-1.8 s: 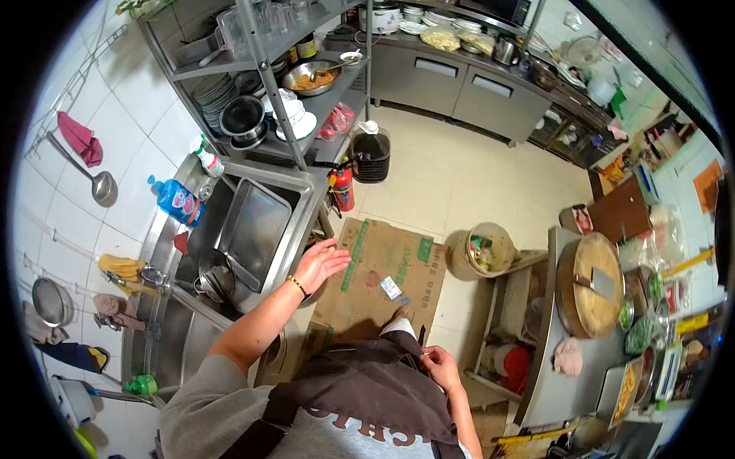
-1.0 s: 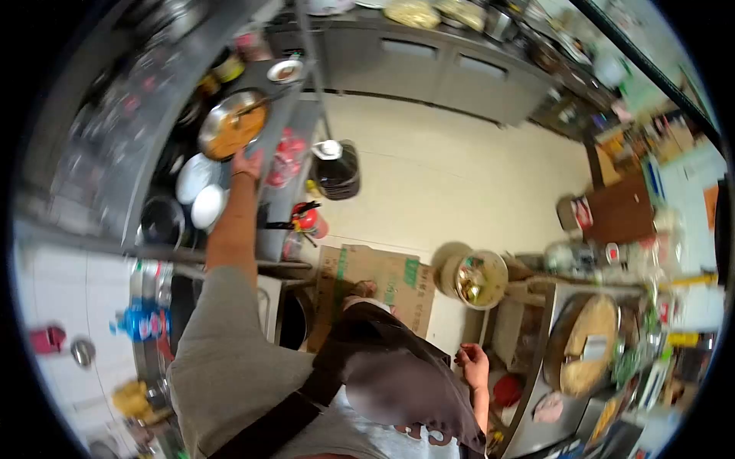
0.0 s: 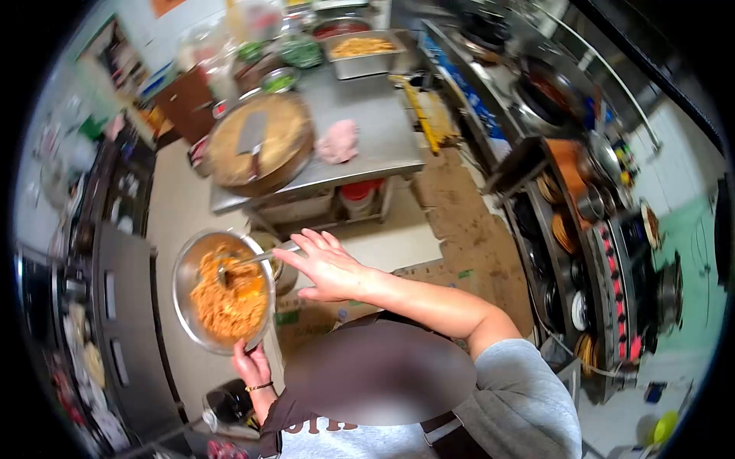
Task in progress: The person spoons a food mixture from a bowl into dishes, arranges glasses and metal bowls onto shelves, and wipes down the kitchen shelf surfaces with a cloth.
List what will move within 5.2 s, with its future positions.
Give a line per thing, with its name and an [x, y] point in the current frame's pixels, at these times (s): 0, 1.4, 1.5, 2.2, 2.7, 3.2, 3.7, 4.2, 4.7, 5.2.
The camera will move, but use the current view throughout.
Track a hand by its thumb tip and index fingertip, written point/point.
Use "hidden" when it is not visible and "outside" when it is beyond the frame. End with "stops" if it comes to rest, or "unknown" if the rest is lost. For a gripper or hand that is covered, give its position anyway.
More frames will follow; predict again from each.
steel bowl of orange food mixture: [224, 290] [635, 191] [640, 198] [655, 223] [654, 216] [648, 208] [648, 206] [647, 205] [644, 204] [640, 202]
long steel serving spoon: [253, 260] [660, 198] [663, 207] [671, 238] [665, 235] [661, 232] [663, 234] [668, 244] stops
left hand: [239, 341]/[238, 331] [617, 190]/[614, 190] [622, 197]/[620, 197] [643, 224]/[639, 220] [642, 219]/[638, 214] [636, 211]/[632, 206] [637, 209]/[634, 207] [636, 206]/[633, 206] [633, 204]/[631, 204] [630, 202]/[626, 203]
right hand: [308, 289]/[282, 248] [655, 207]/[654, 206] [656, 213]/[655, 213] [671, 244]/[666, 245] [665, 238]/[661, 240] [663, 238]/[658, 239] [665, 243]/[662, 243] [668, 256]/[665, 255] stops

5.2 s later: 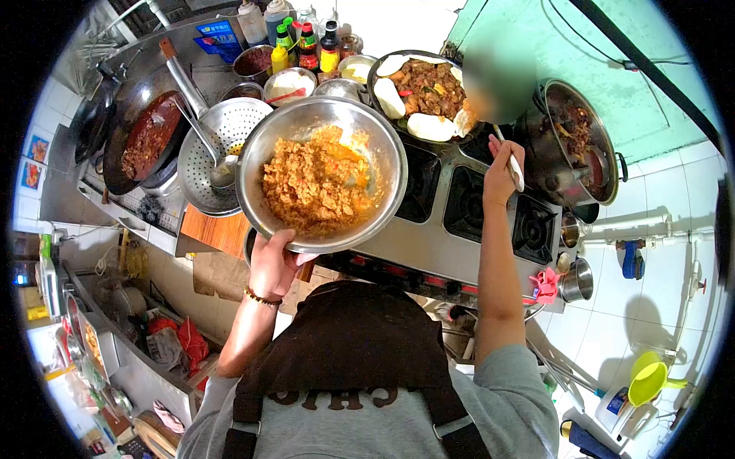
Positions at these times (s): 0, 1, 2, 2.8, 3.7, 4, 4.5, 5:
steel bowl of orange food mixture: [322, 174] [308, 186] [314, 181] [324, 173] [323, 175] [317, 178] stops
long steel serving spoon: [496, 134] [460, 82] [451, 116] [405, 193] [476, 135] [467, 126] [442, 99] [461, 78]
left hand: [289, 231]/[296, 217] [281, 245]/[285, 229] [287, 240]/[285, 219] [302, 231]/[289, 206] [297, 232]/[294, 211] [293, 235]/[288, 211] stops
right hand: [504, 143]/[499, 142] [459, 89]/[457, 84] [463, 121]/[457, 116] [419, 182]/[412, 190] [499, 134]/[493, 136] [483, 127]/[477, 131] [454, 99]/[449, 103] [475, 76]/[471, 79]

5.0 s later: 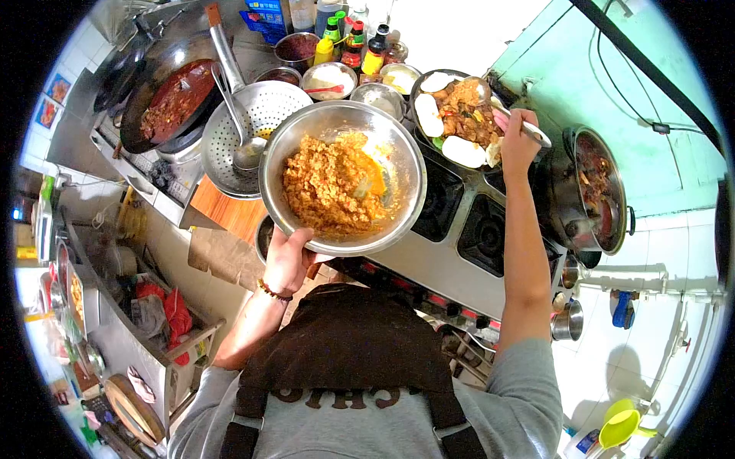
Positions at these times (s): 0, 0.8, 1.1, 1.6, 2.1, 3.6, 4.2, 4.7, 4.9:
steel bowl of orange food mixture: [342, 178] [346, 179] [345, 179] [341, 181] [343, 181] [368, 188] [366, 192] [358, 193] [356, 193]
long steel serving spoon: [502, 110] [522, 117] [516, 105] [493, 86] [462, 89] [440, 237] [503, 178] [504, 174] [451, 200]
left hand: [309, 231]/[304, 208] [309, 229]/[308, 208] [307, 231]/[307, 209] [307, 237]/[302, 215] [307, 235]/[303, 214] [329, 237]/[323, 208] [325, 240]/[323, 215] [321, 242]/[318, 219] [325, 246]/[316, 217]
right hand: [516, 111]/[511, 114] [529, 119]/[526, 122] [523, 108]/[519, 110] [498, 87]/[495, 88] [469, 97]/[466, 92] [457, 233]/[447, 238] [533, 189]/[528, 192] [529, 185]/[524, 185] [489, 203]/[484, 202]

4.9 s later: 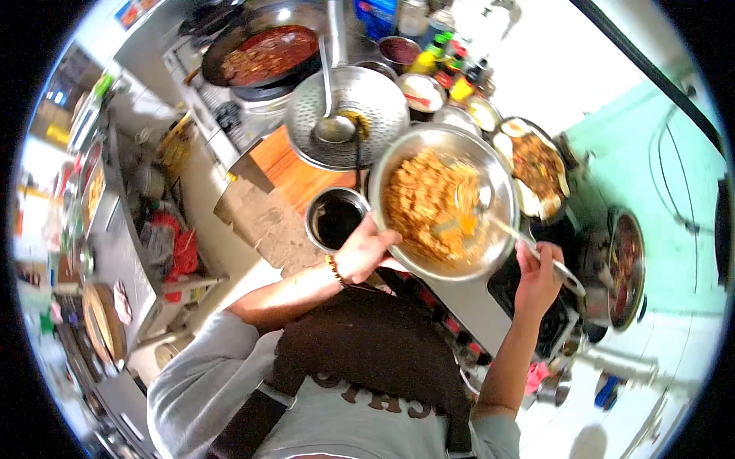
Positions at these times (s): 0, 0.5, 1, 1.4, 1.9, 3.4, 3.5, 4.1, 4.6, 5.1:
steel bowl of orange food mixture: [443, 201] [410, 217] [311, 249] [327, 219] [281, 327] outside stops
long steel serving spoon: [517, 235] [505, 254] [405, 122] [293, 125] [225, 313] outside outside outside stops
left hand: [400, 237]/[397, 209] [372, 263]/[366, 230] [354, 287]/[326, 267] [360, 253]/[331, 258] [320, 329]/[308, 341] outside outside [264, 361]/[257, 352] [271, 417]/[263, 418] outside
right hand: [547, 247]/[542, 245] [538, 269]/[549, 231] [494, 143]/[494, 145] [423, 90]/[422, 91] [310, 154]/[307, 157] [236, 350]/[237, 348] [239, 342]/[240, 340] [257, 320]/[256, 322] [208, 362]/[202, 367] outside

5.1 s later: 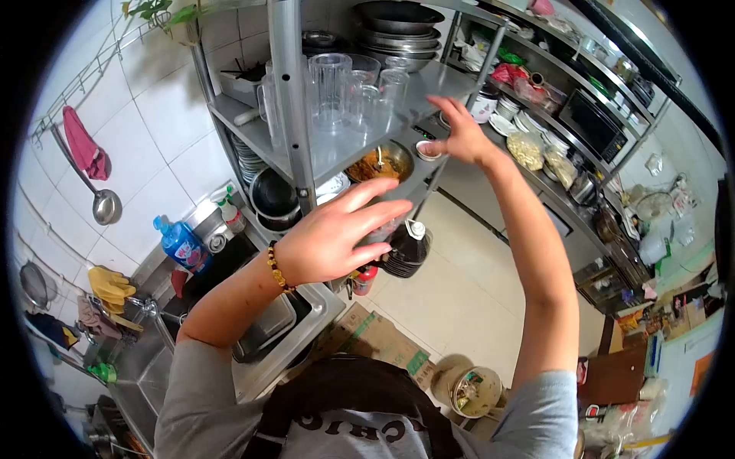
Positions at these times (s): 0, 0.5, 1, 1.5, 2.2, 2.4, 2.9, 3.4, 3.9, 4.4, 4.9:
bunch of small clear glasses: [367, 106] [365, 106] [363, 107] [367, 106] [369, 106] [370, 103] [399, 95] [412, 223] outside outside hidden
bunch of small clear glasses: [393, 85] [388, 82] [383, 85] [388, 86] [403, 84] [402, 86] [422, 75] [376, 223] [312, 433] hidden hidden
left hand: [383, 247]/[407, 207] [371, 110]/[387, 83] [376, 111]/[374, 86] [388, 100]/[378, 75] [386, 93]/[374, 68] [388, 94]/[377, 71] [413, 88]/[399, 63] [410, 210]/[376, 191] outside unknown
right hand: [425, 149]/[430, 97] [398, 92]/[387, 70] [392, 89]/[381, 75] [394, 90]/[386, 72] [407, 89]/[397, 72] [406, 89]/[397, 76] [425, 67]/[416, 62] [417, 134]/[394, 143] [293, 444]/[304, 447] unknown

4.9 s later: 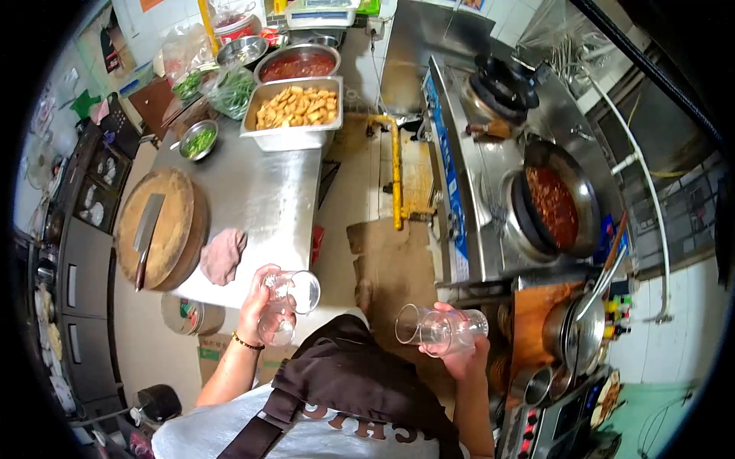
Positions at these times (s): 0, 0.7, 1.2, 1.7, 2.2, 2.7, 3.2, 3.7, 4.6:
bunch of small clear glasses: [286, 305] [334, 75] [311, 57] [315, 46] [333, 20] [340, 16] [337, 14] outside outside
bunch of small clear glasses: [442, 328] [428, 45] outside outside outside outside outside outside outside
left hand: [262, 287]/[275, 269] [317, 60]/[312, 65] [296, 46]/[289, 57] [303, 35]/[289, 49] [324, 9]/[312, 21] [332, 6]/[321, 18] [330, 3]/[314, 13] outside outside
right hand: [481, 333]/[443, 308] [440, 31]/[429, 38] outside outside outside outside outside outside [364, 3]/outside

